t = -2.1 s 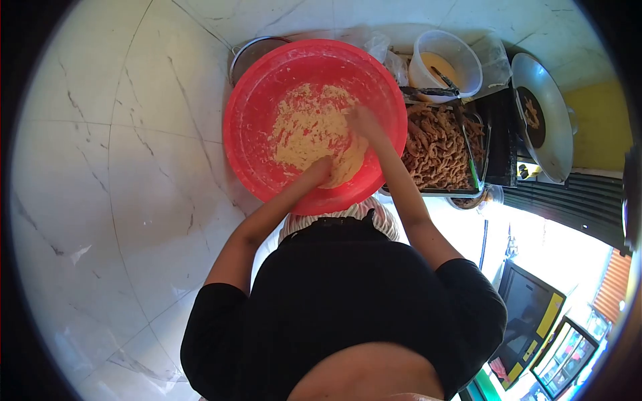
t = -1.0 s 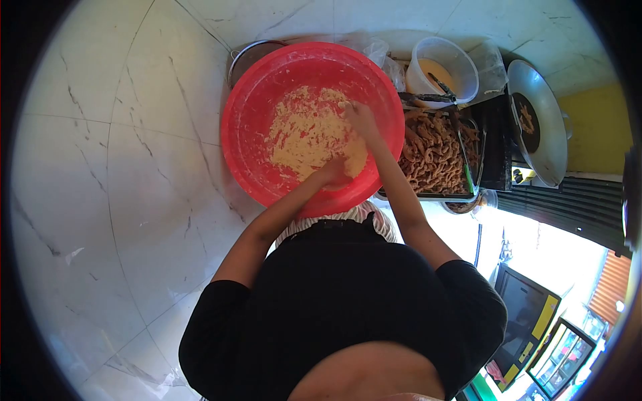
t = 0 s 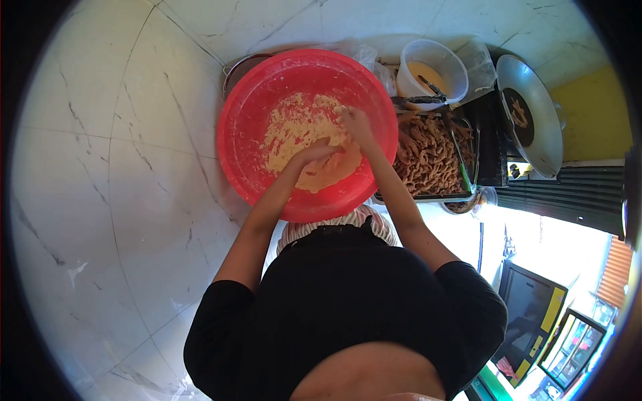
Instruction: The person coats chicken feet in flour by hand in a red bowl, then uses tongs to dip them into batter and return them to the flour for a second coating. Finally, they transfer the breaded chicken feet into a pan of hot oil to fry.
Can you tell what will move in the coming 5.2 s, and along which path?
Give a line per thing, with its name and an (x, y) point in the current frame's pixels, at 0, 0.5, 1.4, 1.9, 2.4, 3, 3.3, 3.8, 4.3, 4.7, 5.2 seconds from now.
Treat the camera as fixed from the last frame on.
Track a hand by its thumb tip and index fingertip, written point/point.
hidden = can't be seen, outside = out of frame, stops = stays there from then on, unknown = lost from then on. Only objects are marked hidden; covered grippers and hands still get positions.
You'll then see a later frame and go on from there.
bunch of flour-coated chicken feet: hidden hidden hidden hidden hidden hidden (318, 164) (312, 167) (310, 113) (272, 145) (292, 110)
left hand: (341, 149)/(336, 145) (357, 170)/(346, 148) (341, 190)/(331, 169) (313, 172)/(302, 153) (340, 167)/(336, 168) (328, 178)/(323, 166) (274, 173)/(267, 162) (256, 175)/(250, 167) stops
right hand: (343, 109)/(340, 115) (344, 107)/(341, 114) (340, 107)/(337, 113) (336, 112)/(336, 121) (335, 114)/(335, 124) (332, 137)/(333, 134) (339, 167)/(331, 159) (327, 176)/(329, 169) (310, 111)/(309, 103) (276, 145)/(269, 143) (296, 110)/(293, 107)

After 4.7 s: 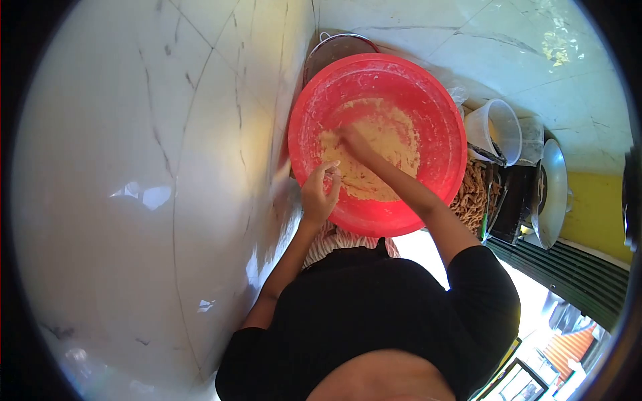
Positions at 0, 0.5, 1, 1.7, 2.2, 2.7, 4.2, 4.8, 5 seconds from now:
bunch of flour-coated chicken feet: (336, 138) (361, 109) (373, 118) (386, 130) (373, 122) (398, 136) (353, 200) (340, 174) (348, 186)
right hand: (341, 140)/(334, 136) (367, 112)/(363, 107) (377, 113)/(372, 118) (392, 128)/(385, 128) (376, 125)/(375, 124) (401, 137)/(393, 140) (340, 191)/(342, 187) (334, 170)/(331, 157) (349, 204)/(343, 184)

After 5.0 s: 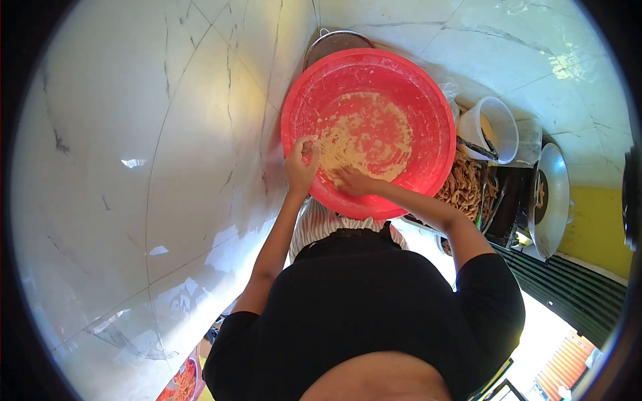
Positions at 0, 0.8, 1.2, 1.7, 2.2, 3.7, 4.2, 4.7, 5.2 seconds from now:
bunch of flour-coated chicken feet: (338, 170) (336, 130) (328, 164) (339, 167) (321, 127) (337, 172) (332, 127) (348, 175) (353, 157)
right hand: (338, 187)/(334, 168) (339, 136)/(329, 123) (324, 163)/(323, 147) (345, 175)/(342, 166) (317, 132)/(325, 123) (344, 180)/(341, 167) (336, 128)/(336, 118) (349, 194)/(352, 175) (354, 159)/(353, 154)

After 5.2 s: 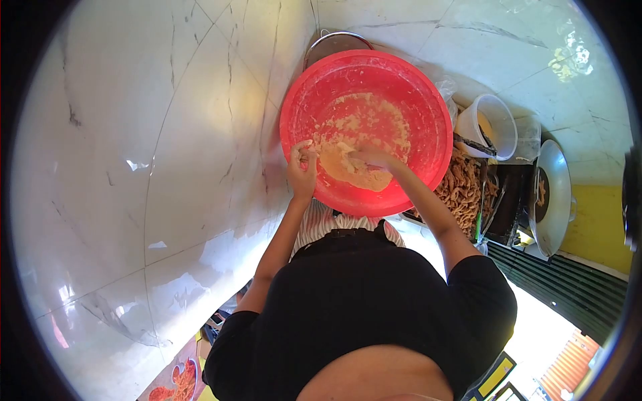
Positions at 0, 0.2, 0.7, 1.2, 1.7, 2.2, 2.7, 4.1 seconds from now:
bunch of flour-coated chicken feet: (348, 155) (358, 148) (356, 142) (373, 134) (364, 142) (358, 128) (347, 155) (355, 126)
left hand: (312, 150)/(309, 144) (314, 152)/(311, 145) (350, 153)/(350, 153) (358, 139)/(364, 138) (364, 155)/(368, 157) (319, 142)/(317, 134) stops
right hand: (349, 157)/(349, 153) (360, 149)/(358, 144) (361, 142)/(356, 139) (386, 131)/(377, 127) (367, 150)/(361, 157) (359, 129)/(362, 129) (354, 159)/(358, 161) (350, 170)/(355, 169)

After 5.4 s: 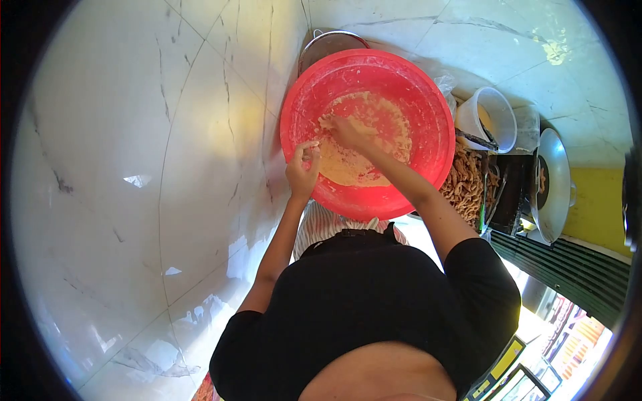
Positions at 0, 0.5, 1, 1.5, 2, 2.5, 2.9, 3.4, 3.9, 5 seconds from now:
bunch of flour-coated chicken feet: (330, 124) (331, 174) (348, 159) (326, 145) (346, 183) (333, 137) (330, 154) (344, 182) (324, 131) (370, 154)
right hand: (328, 130)/(322, 120) (338, 180)/(335, 174) (343, 166)/(348, 159) (331, 152)/(323, 138) (349, 198)/(351, 184) (335, 143)/(335, 136) (333, 163)/(326, 150) (345, 193)/(350, 188) (326, 137)/(326, 124) (365, 160)/(361, 146)

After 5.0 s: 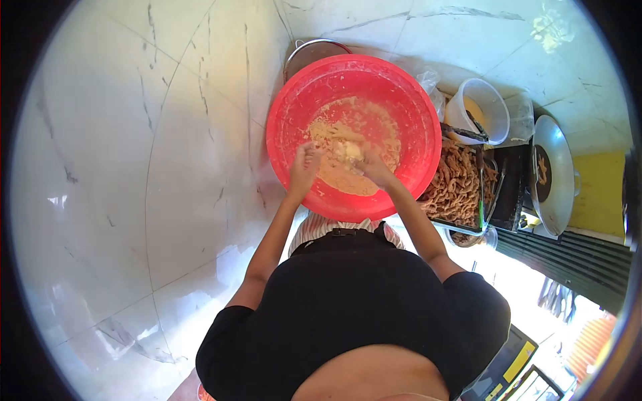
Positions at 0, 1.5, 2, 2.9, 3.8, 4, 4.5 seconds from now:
bunch of flour-coated chicken feet: (348, 152) (373, 149) (361, 139) (355, 131) (322, 147) (327, 160) (338, 180)
left hand: (312, 152)/(309, 143) (367, 131)/(369, 131) (348, 120)/(357, 119) (352, 134)/(333, 111) (301, 147)/(300, 143) stops
right hand: (349, 160)/(346, 148) (378, 167)/(381, 140) (367, 160)/(374, 131) (358, 150)/(371, 126) (319, 157)/(317, 149) (335, 171)/(331, 164) (342, 191)/(345, 187)

